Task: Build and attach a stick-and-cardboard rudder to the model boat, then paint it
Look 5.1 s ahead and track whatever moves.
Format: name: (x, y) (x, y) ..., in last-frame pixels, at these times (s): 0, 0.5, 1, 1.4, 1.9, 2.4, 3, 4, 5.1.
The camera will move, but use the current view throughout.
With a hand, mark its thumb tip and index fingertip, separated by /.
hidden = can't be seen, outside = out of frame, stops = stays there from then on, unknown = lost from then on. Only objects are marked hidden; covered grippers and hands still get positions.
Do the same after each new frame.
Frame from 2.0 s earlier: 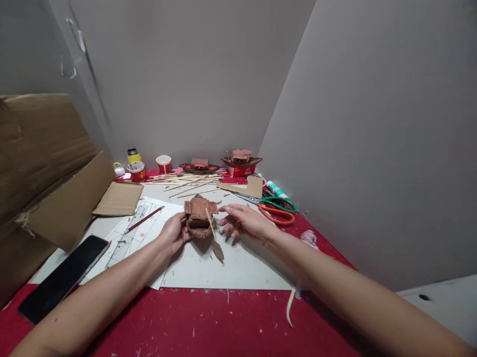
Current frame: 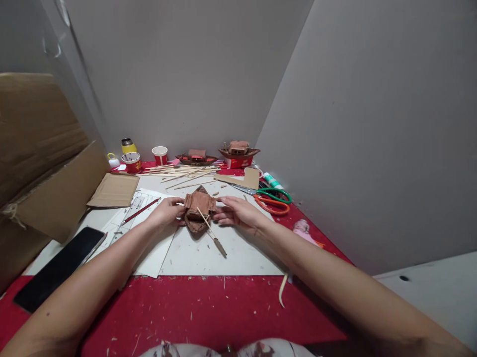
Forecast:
brown cardboard model boat: (199, 210) (200, 211) (200, 210) (200, 209) (200, 209) (208, 203) (208, 201) (204, 202) (203, 202)
left hand: (191, 211)/(190, 205) (177, 197)/(180, 193) (193, 206)/(202, 198) (195, 208)/(203, 207) (195, 209)/(201, 205) (209, 214)/(207, 216) (208, 212)/(205, 219) (203, 209)/(207, 205) (192, 193)/(190, 193)
right hand: (218, 199)/(217, 200) (228, 217)/(230, 222) (214, 231)/(217, 240) (213, 230)/(215, 239) (209, 229)/(211, 237) (211, 228)/(214, 236) (208, 227)/(211, 235) (205, 224)/(212, 232) (203, 229)/(207, 234)

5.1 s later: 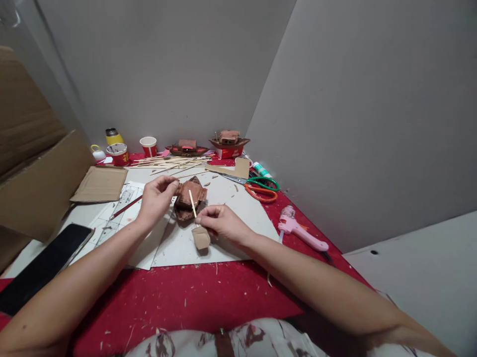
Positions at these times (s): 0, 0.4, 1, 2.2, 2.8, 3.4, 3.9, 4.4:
stick-and-cardboard rudder: (198, 226) (195, 227) (174, 265) (212, 236) (216, 226) (222, 219) (230, 205) (248, 202)
left hand: (182, 184)/(180, 184) (198, 210)/(190, 208) (214, 237)/(206, 247) (202, 238)/(206, 250) (208, 227)/(209, 239) (226, 217)/(228, 229) (231, 207)/(234, 218) unknown
right hand: (195, 220)/(198, 225) (192, 221)/(196, 226) (215, 226)/(224, 237) (220, 238)/(225, 245) (221, 228)/(227, 235) (227, 219)/(229, 225) (235, 213)/(235, 222) (271, 193)/(273, 217)

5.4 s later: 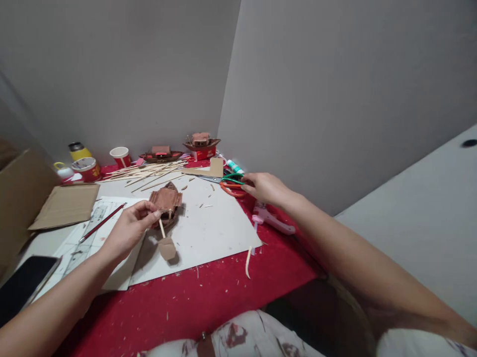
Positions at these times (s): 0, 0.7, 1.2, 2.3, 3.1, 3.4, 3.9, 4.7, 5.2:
stick-and-cardboard rudder: (165, 241) (171, 238) (174, 239) (171, 238) (170, 239) (170, 239) (178, 226) (181, 223) (175, 220)
pink hot glue gun: (268, 218) (260, 216) (244, 223) (189, 235) (193, 236) (194, 237) (233, 215) (243, 208) (243, 208)
left hand: (165, 213)/(157, 214) (161, 215)/(154, 217) (161, 220)/(157, 223) (157, 221)/(154, 224) (157, 221)/(153, 224) (157, 221)/(153, 223) (159, 216)/(156, 219) (165, 214)/(165, 213) (163, 213)/(164, 213)
right hand: (242, 184)/(239, 184) (275, 226)/(267, 214) (235, 238)/(237, 235) (194, 240)/(201, 242) (196, 242)/(204, 243) (197, 242)/(203, 244) (234, 221)/(237, 223) (253, 208)/(251, 203) (178, 219)/(177, 215)

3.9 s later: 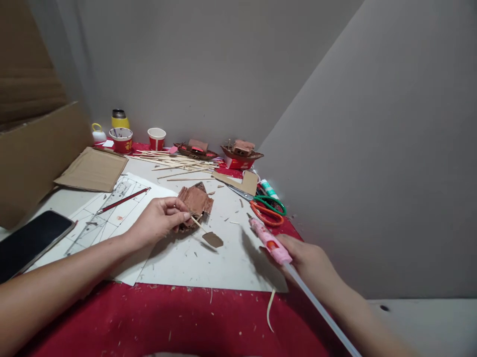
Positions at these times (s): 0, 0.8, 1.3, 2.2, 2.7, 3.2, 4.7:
stick-and-cardboard rudder: (206, 232) (207, 228) (200, 223) (197, 217) (196, 217) (197, 217) (203, 226)
left hand: (194, 216)/(188, 218) (197, 214)/(197, 213) (195, 212)/(195, 213) (194, 212)/(194, 213) (192, 213)/(193, 211) (190, 210)/(191, 209) (167, 199)/(167, 189)
right hand: (270, 251)/(270, 254) (302, 247)/(296, 237) (211, 226)/(210, 221) (201, 218)/(202, 223) (199, 219)/(200, 220) (204, 219)/(203, 212) (201, 175)/(201, 174)

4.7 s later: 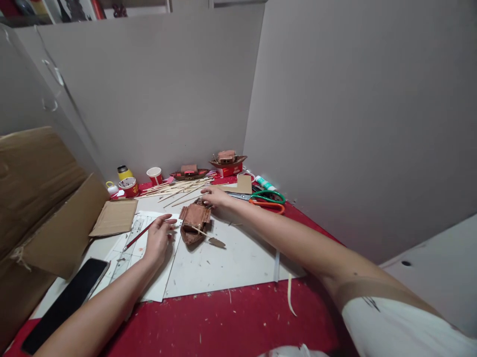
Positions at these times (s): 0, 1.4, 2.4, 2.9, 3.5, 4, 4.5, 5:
brown cardboard model boat: (195, 221) (195, 209) (196, 218) (196, 221) (196, 220) (196, 220) stops
stick-and-cardboard rudder: (209, 238) (206, 229) (206, 239) (207, 240) (205, 237) (205, 238) stops
left hand: (173, 224)/(172, 216) (190, 232)/(170, 200) (191, 241)/(181, 210) (190, 247)/(182, 213) (195, 245)/(181, 212) (194, 243)/(180, 211) (187, 234)/(180, 211) (199, 230)/(200, 230)
right hand: (197, 195)/(198, 194) (204, 179)/(203, 184) (205, 193)/(204, 196) (218, 195)/(216, 197) (210, 246)/(212, 242) (210, 242)/(214, 250) stops

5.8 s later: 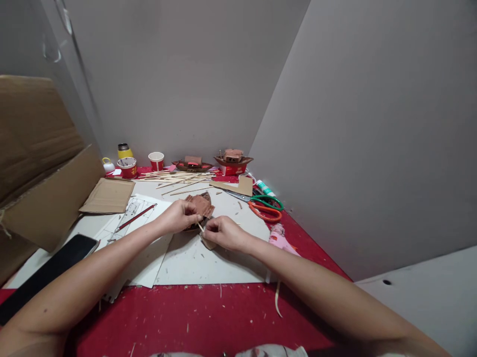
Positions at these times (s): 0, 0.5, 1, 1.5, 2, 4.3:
left hand: (203, 218)/(196, 225) (201, 222)/(198, 225) (197, 223)/(196, 226) (191, 212)/(191, 207) (158, 212)/(159, 205) (200, 281)/(203, 290)
right hand: (206, 234)/(208, 240) (204, 234)/(209, 239) (208, 235)/(212, 240) (242, 233)/(246, 242) (292, 257)/(267, 231) (331, 261)/(316, 248)

